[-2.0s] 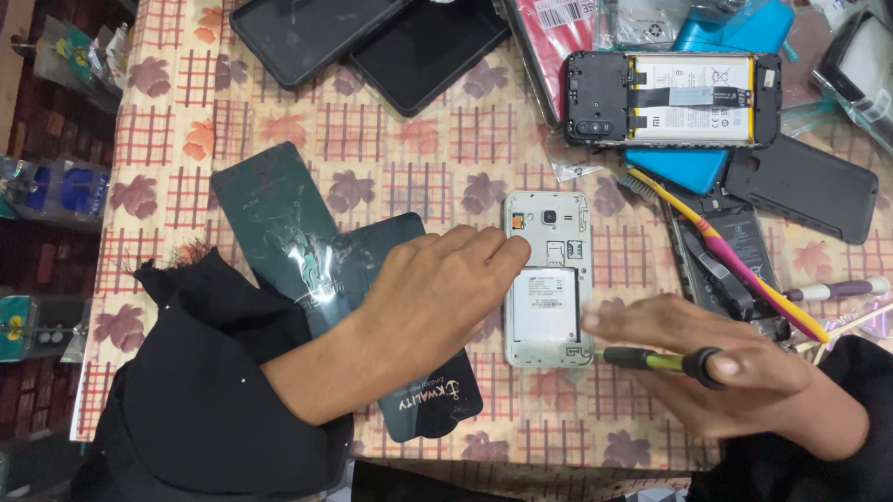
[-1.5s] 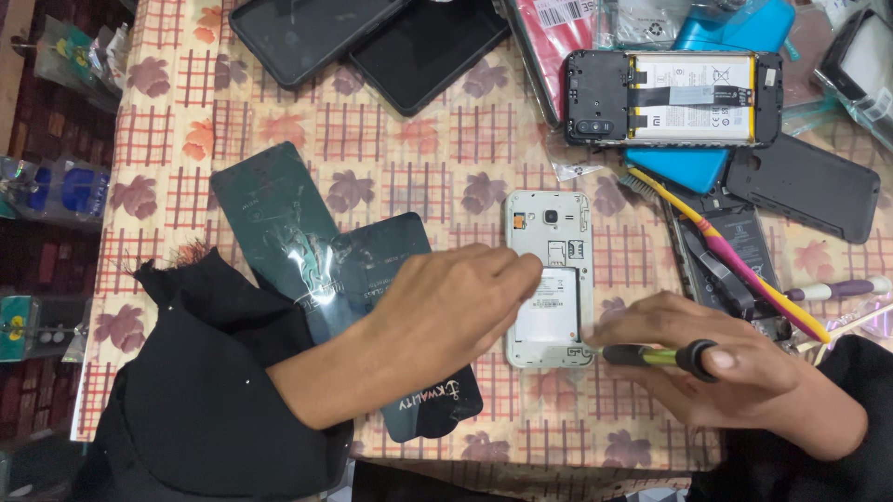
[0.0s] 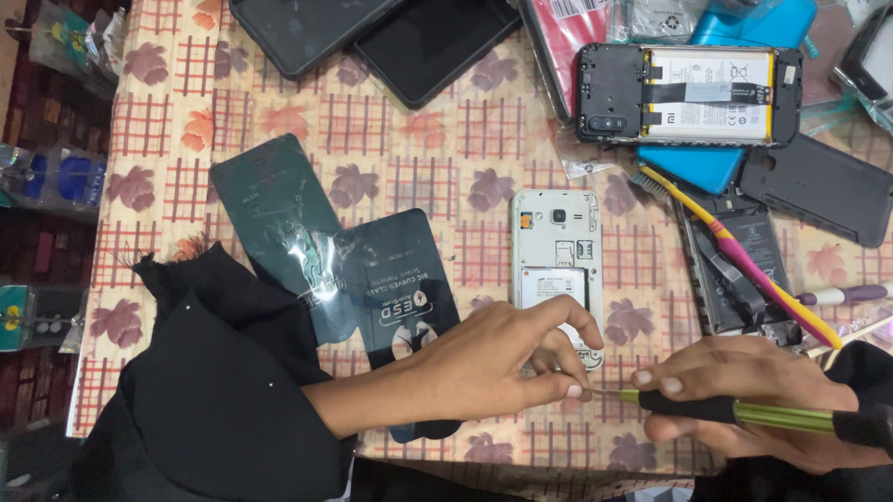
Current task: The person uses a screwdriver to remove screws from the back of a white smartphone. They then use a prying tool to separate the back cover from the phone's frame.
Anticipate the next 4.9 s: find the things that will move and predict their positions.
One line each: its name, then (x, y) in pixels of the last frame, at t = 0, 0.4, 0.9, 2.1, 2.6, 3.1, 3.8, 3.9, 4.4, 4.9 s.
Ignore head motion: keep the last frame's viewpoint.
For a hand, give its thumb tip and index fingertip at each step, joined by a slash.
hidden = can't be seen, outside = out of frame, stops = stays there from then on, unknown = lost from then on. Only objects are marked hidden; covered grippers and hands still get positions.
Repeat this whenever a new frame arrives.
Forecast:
green and black screwdriver: (751, 413) (747, 428) (726, 410) (667, 408) (669, 411) (665, 403) (666, 416) (662, 398) (664, 385) (664, 403)
left hand: (571, 388)/(584, 344) (570, 389)/(591, 345) (578, 359)/(579, 312) (520, 271)/(522, 255) (459, 300)/(453, 306) (471, 299)/(455, 306) (445, 304)/(449, 312) (447, 303)/(456, 309) (473, 297)/(471, 297) (456, 300)/(454, 295)
right hand: (677, 438)/(673, 385) (677, 457)/(658, 410) (638, 418)/(662, 366) (740, 441)/(628, 383) (725, 454)/(615, 392) (723, 437)/(620, 388) (706, 441)/(658, 415) (725, 418)/(625, 376) (703, 396)/(613, 371) (726, 423)/(629, 383)

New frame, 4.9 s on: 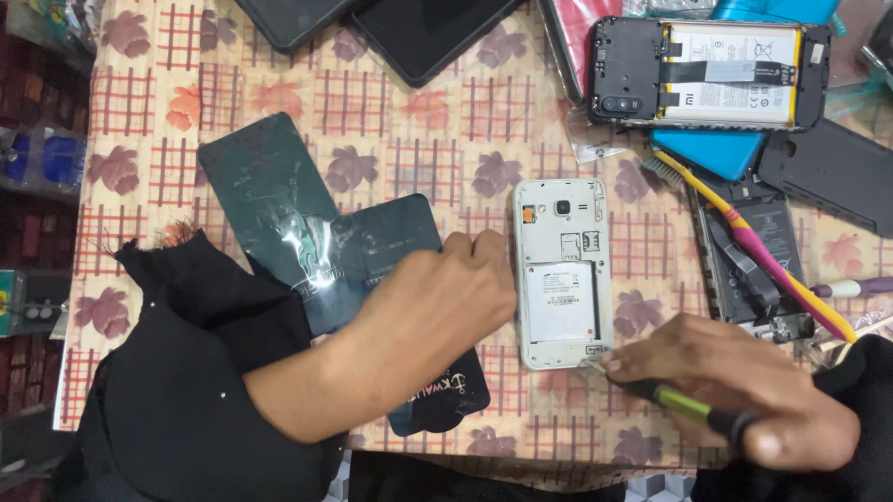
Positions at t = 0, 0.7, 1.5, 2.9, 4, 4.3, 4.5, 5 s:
green and black screwdriver: (674, 400) (691, 391) (743, 431) (728, 449) (680, 406) (654, 402) (657, 401) (644, 426)
left hand: (459, 288)/(458, 283) (450, 309)/(456, 305) (582, 393)/(618, 336) (587, 377)/(623, 350) (583, 342)/(605, 290) (573, 273)/(573, 218) (512, 230)/(498, 191) (431, 247)/(442, 245)
right hand: (742, 426)/(637, 377) (656, 416)/(647, 363) (661, 428)/(668, 376) (641, 429)/(661, 395) (769, 443)/(630, 384) (720, 428)/(617, 378) (725, 424)/(614, 372) (716, 478)/(622, 398)

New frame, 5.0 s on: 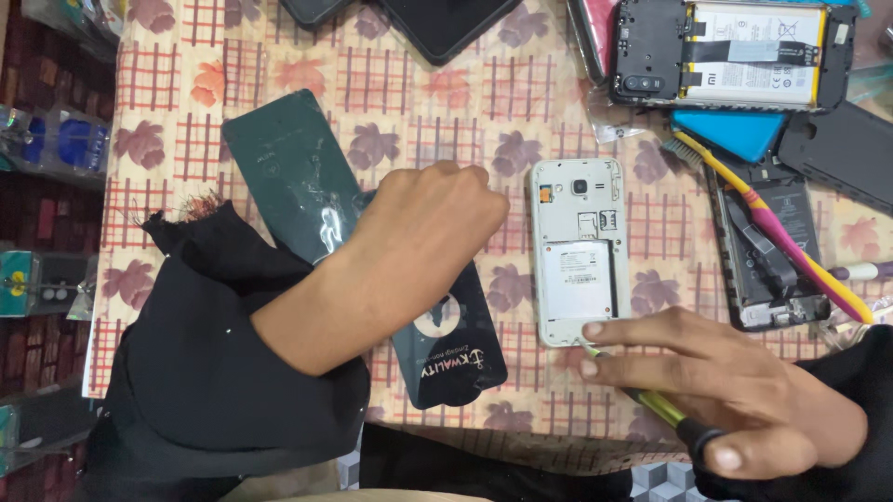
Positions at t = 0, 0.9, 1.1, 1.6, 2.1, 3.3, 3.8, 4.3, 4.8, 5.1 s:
green and black screwdriver: (653, 403) (673, 332) (684, 352) (679, 387) (683, 383) (680, 385) (677, 380) (682, 380) (683, 383) (687, 371)
left hand: (445, 226)/(455, 224) (451, 214)/(456, 209) (449, 216)/(454, 213) (541, 328)/(545, 318) (550, 327)/(533, 329) (549, 332)/(528, 331) (538, 325)/(518, 331) (530, 325)/(543, 318) (542, 324)/(545, 320) (545, 324)/(549, 324)
right hand: (725, 452)/(631, 377) (661, 364)/(653, 336) (690, 360)/(643, 329) (752, 411)/(643, 352) (773, 411)/(654, 357) (766, 416)/(632, 354) (757, 405)/(628, 346) (765, 408)/(625, 363) (751, 410)/(630, 350) (760, 380)/(633, 347)

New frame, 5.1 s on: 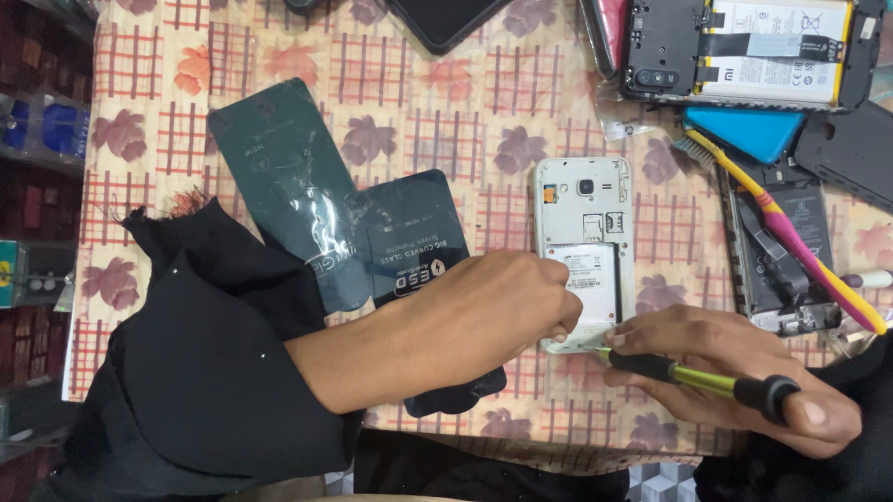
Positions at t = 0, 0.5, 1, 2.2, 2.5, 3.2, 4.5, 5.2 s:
green and black screwdriver: (694, 378) (690, 382) (696, 377) (630, 378) (615, 346) (604, 392) (592, 417) (597, 390)
left hand: (547, 326)/(550, 326) (545, 331)/(550, 324) (542, 355)/(559, 315) (548, 341)/(565, 306) (527, 265)/(568, 206) (456, 207)/(457, 207) (512, 210)/(519, 199) (531, 231)/(524, 217)
right hand: (772, 392)/(637, 350) (770, 405)/(640, 353) (781, 405)/(636, 346) (711, 406)/(611, 343) (632, 378)/(561, 307) (657, 452)/(562, 366) (600, 477)/(573, 397) (568, 423)/(617, 410)

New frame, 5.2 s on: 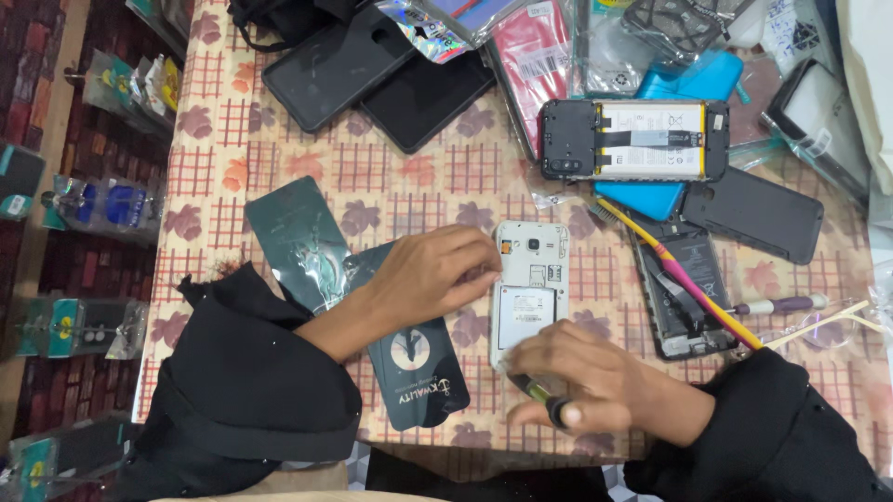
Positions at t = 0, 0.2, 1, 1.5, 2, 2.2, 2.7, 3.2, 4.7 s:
green and black screwdriver: (537, 392) (538, 387) (567, 373) (643, 248) (646, 299) (643, 328) (632, 343) (616, 356) (700, 300)
left hand: (494, 278)/(489, 268) (495, 274)/(489, 264) (504, 295)/(497, 284) (511, 297)/(505, 288) (513, 320)/(508, 306) (517, 320)/(512, 306) (523, 332)/(518, 316) (523, 332)/(519, 318) (508, 289)/(511, 258)
right hand: (519, 422)/(550, 405) (539, 391)/(529, 366) (561, 382)/(554, 350) (605, 265)/(684, 230) (634, 310)/(629, 271) (690, 323)/(605, 318) (697, 338)/(597, 327) (678, 375)/(592, 343) (649, 323)/(659, 275)

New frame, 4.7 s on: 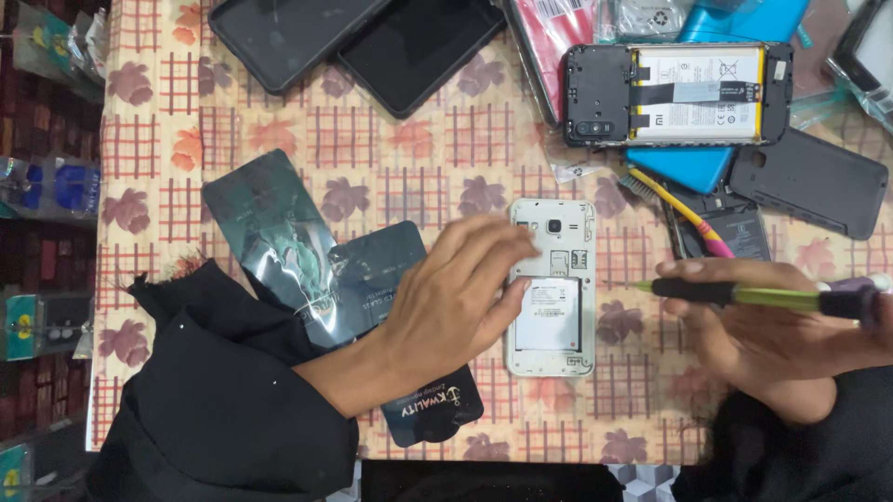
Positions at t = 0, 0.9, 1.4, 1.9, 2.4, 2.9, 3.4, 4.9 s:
green and black screwdriver: (754, 296) (702, 285) (657, 279) (620, 270) (631, 259) (617, 276) (623, 262) (652, 281)
white smartphone: (551, 287) (555, 322) (553, 323) (553, 324) (554, 326) stops
left hand: (523, 288)/(525, 253) (532, 323)/(534, 213) (530, 322)/(534, 214) (530, 324)/(534, 218) (529, 324)/(534, 221) (529, 323)/(534, 222) (530, 322)/(533, 223) (529, 332)/(521, 255)
right hand: (686, 319)/(705, 267) (655, 291)/(769, 299) (618, 291)/(705, 274) (599, 285)/(660, 248) (602, 287)/(690, 259) (575, 292)/(653, 235) (601, 297)/(647, 265) (602, 287)/(712, 270)

